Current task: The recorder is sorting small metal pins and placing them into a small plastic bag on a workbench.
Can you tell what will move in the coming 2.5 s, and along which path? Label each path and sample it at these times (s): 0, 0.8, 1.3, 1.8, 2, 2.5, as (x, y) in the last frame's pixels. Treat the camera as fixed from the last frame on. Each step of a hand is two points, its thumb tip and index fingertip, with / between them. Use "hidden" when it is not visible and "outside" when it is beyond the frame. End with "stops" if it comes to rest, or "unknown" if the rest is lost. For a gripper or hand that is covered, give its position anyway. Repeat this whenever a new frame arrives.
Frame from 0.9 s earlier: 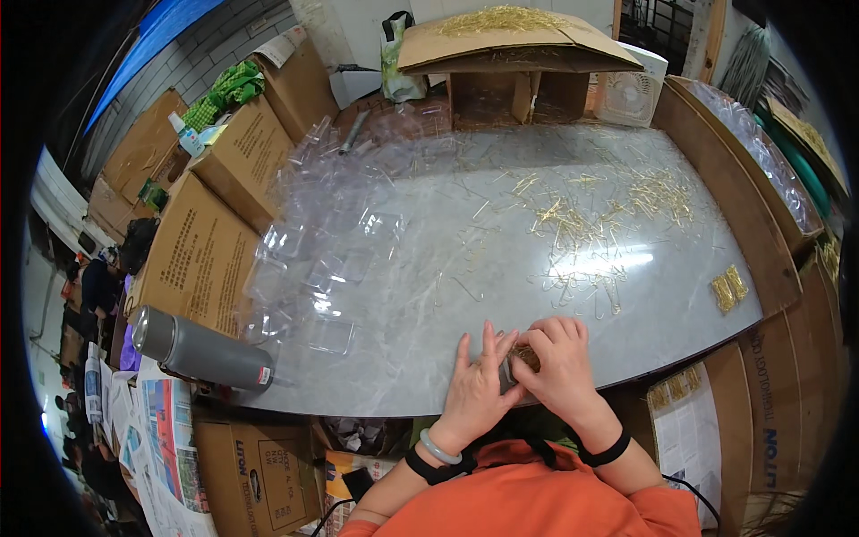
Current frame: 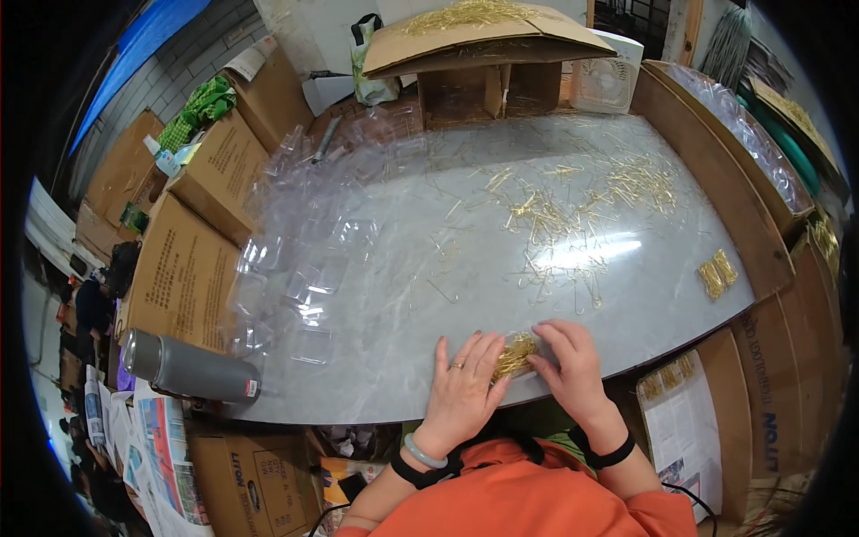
left hand: (504, 377)/(498, 337) (499, 390)/(471, 323) (484, 392)/(450, 322) (487, 374)/(476, 330) (506, 378)/(501, 333) (504, 378)/(499, 337)
right hand: (534, 358)/(540, 337) (500, 376)/(512, 330) (493, 383)/(500, 337) (501, 376)/(509, 326) (513, 386)/(533, 317) (529, 379)/(539, 328)

